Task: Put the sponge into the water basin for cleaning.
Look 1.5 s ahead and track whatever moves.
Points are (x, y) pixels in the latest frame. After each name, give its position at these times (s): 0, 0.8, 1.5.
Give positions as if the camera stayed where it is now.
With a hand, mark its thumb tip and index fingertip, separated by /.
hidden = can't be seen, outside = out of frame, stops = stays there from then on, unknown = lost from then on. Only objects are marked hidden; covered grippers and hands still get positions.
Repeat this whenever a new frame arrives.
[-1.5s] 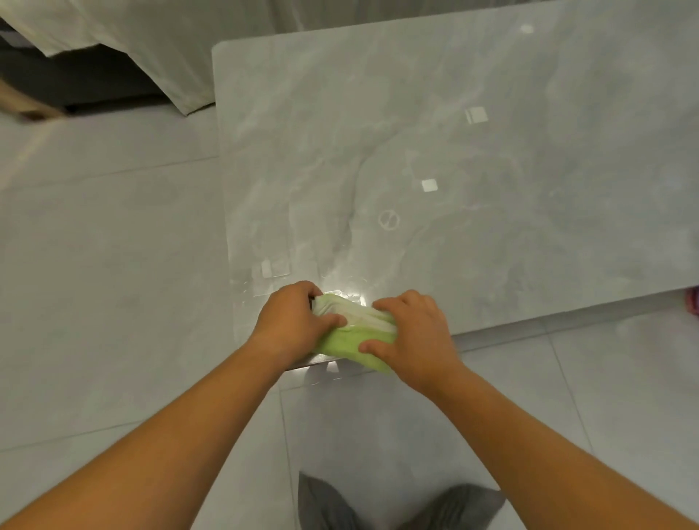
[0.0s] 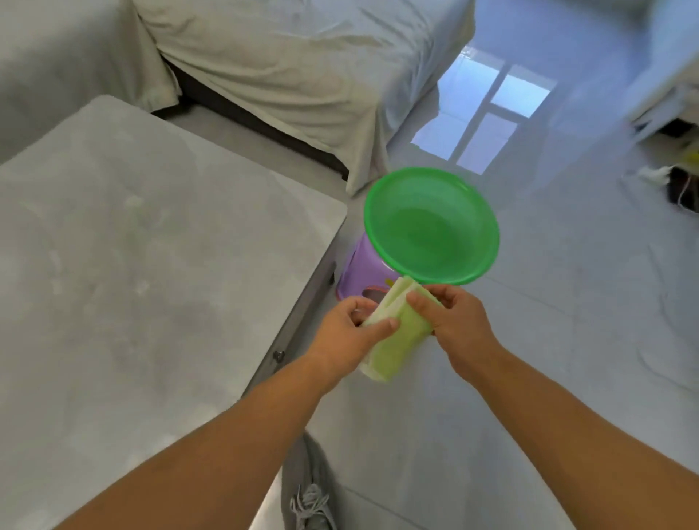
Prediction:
green and white sponge cloth: (398, 328) (413, 274) (407, 277)
left hand: (397, 326)/(379, 318) (414, 282)/(420, 245) (410, 284)/(409, 260)
right hand: (409, 297)/(416, 292) (417, 249)/(418, 241) (411, 293)/(418, 269)

